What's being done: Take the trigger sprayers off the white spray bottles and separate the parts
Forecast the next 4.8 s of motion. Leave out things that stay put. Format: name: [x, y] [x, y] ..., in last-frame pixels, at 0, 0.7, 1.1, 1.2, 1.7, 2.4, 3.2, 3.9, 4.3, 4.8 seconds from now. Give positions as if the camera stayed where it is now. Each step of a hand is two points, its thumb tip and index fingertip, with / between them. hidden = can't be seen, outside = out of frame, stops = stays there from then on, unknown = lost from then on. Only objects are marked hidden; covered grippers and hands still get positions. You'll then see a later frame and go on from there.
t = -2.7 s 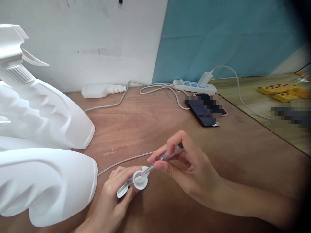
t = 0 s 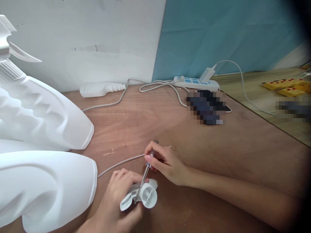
white trigger sprayer head: [141, 194] [141, 194] [138, 190] [136, 183] [135, 183] [136, 192] [136, 193] [136, 193] [136, 191] [164, 180]
clear-handled screwdriver: [147, 169] [147, 169] [148, 165] [148, 162] [153, 165] [154, 183] [154, 184] [154, 184] [154, 179] [187, 181]
white ring gasket: [149, 195] [149, 196] [144, 196] [144, 197] [146, 204] stops
left hand: [141, 198]/[149, 187] [141, 198]/[149, 188] [134, 191]/[144, 181] [128, 187]/[141, 180] [131, 195]/[146, 190] [140, 196]/[143, 188] [138, 196]/[142, 189] [139, 195]/[142, 188] [137, 195]/[142, 182] [140, 197]/[141, 176]
right hand: [145, 157]/[149, 160] [145, 156]/[149, 161] [149, 151]/[151, 154] [151, 148]/[153, 152] [151, 145]/[154, 149] [145, 174]/[144, 176] [144, 174]/[143, 176] [145, 173]/[143, 177] [155, 210]/[142, 179] [174, 183]/[167, 168]

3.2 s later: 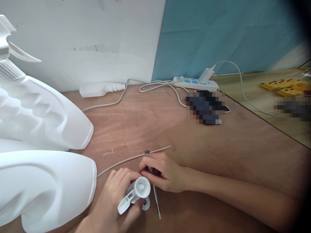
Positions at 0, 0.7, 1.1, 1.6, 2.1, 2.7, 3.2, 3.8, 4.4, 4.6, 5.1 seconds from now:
white trigger sprayer head: [136, 192] [136, 192] [135, 190] [163, 180] [201, 162] [203, 169] stops
clear-handled screwdriver: [154, 183] [153, 183] [153, 178] [186, 182] [196, 142] [172, 168] [186, 173] stops
white spray bottle: [46, 189] [46, 189] [46, 189] [46, 189] [46, 189] [46, 189] [46, 189] [148, 153] [155, 177] [155, 162] [162, 147]
white trigger sprayer head: hidden hidden hidden hidden outside outside outside [201, 118] [224, 128] [244, 133] [291, 110]
left hand: [137, 196]/[142, 188] [138, 195]/[142, 188] [137, 195]/[141, 182] [139, 197]/[141, 176] [139, 200]/[143, 183] [144, 217]/[139, 191] [139, 214]/[140, 190] [137, 199]/[127, 160] [123, 194]/[116, 171] [111, 154]/[125, 181] [122, 139]/[132, 167]
right hand: [143, 173]/[143, 176] [144, 173]/[143, 176] [154, 209]/[141, 178] [173, 183]/[166, 168] [196, 158]/[191, 157] [152, 153]/[150, 152] unknown

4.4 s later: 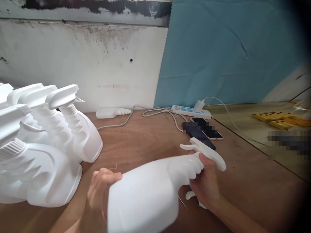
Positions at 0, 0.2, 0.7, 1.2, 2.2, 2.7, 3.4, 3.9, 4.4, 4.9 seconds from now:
white spray bottle: [151, 191] [152, 178] [157, 165] [121, 131] [147, 112] stops
white trigger sprayer head: [207, 153] [219, 158] [242, 142] [262, 149] [186, 179] [178, 189] [122, 205] [123, 227] outside outside
thin plastic dip tube: hidden hidden hidden [226, 132] [183, 144] [188, 150] [169, 159] [144, 167] [140, 141] [117, 160]
left hand: [125, 196]/[121, 178] [118, 165]/[126, 190] [127, 155]/[133, 177] [113, 134]/[119, 140] [138, 117]/[143, 110] [142, 113]/[143, 103] [128, 191]/[129, 190] [124, 217]/[122, 206] outside/[126, 230] outside/[126, 222]
right hand: [198, 152]/[193, 161] [202, 159]/[190, 157] [234, 146]/[216, 147] [238, 138]/[235, 136] [185, 174]/[184, 166] [188, 175]/[184, 170] [136, 186]/[134, 190] [139, 207]/[124, 204] [135, 141]/[137, 143] [109, 158]/[109, 154]

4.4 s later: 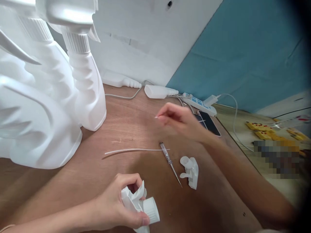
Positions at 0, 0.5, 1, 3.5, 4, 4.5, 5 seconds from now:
clear-handled screwdriver: [170, 163] [170, 163] [170, 163] [182, 199] [191, 200] [185, 185] [180, 170]
white trigger sprayer head: [139, 207] [139, 206] [139, 205] [140, 189] [142, 185] [141, 184] [140, 180]
thin plastic dip tube: [180, 122] [138, 136] [138, 138] [147, 149] stops
left hand: [148, 227]/[136, 202] [149, 219]/[137, 196] [149, 218]/[138, 197] [133, 189]/[147, 185] [132, 188]/[148, 177] [131, 186]/[147, 177] [132, 184]/[145, 174]
right hand: [158, 120]/[159, 122] [122, 131]/[121, 127] [154, 140]/[148, 140] [170, 189]/[167, 184] [172, 191]/[173, 189] unknown

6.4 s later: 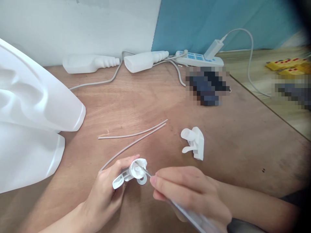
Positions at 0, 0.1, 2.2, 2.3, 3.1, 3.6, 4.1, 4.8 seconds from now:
clear-handled screwdriver: [177, 207] [186, 186] hidden [191, 196] [176, 152] [178, 147] [173, 154] [172, 167]
white trigger sprayer head: [132, 172] [133, 173] [132, 172] [132, 172] [133, 174] [134, 177] [136, 180] [137, 172]
left hand: [126, 176]/[138, 164] [127, 177]/[138, 163] [126, 175]/[138, 161] [127, 176]/[139, 162] [127, 177]/[140, 164] [126, 182]/[140, 166] [130, 185]/[143, 170] [132, 190]/[145, 174]
right hand: [169, 186]/[156, 184] [166, 178]/[157, 179] unknown

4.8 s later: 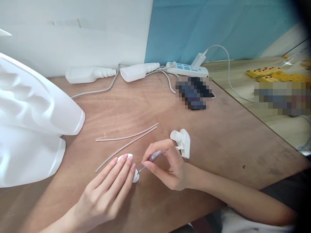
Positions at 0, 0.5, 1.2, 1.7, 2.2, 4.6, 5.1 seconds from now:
clear-handled screwdriver: [152, 159] [155, 188] [142, 171] [130, 165] [144, 182] stops
white trigger sprayer head: [128, 168] [141, 145] [185, 137] [183, 150] [185, 148] [185, 152] [185, 152]
thin plastic dip tube: [124, 146] [124, 146] [124, 146] hidden hidden [134, 140] [123, 147]
thin plastic dip tube: [128, 137] [128, 137] [128, 137] [128, 137] [128, 137] [124, 141] [116, 157]
left hand: [124, 183]/[135, 169] [137, 149]/[139, 140] [169, 140]/[167, 132] [173, 147]/[169, 139] [175, 143]/[181, 135] [107, 149]/[109, 150] [78, 130]/[67, 111]
right hand: [149, 164]/[150, 156] [146, 192]/[141, 174] [144, 176]/[136, 169] [133, 164]/[137, 165] [200, 222]/[186, 218] unknown

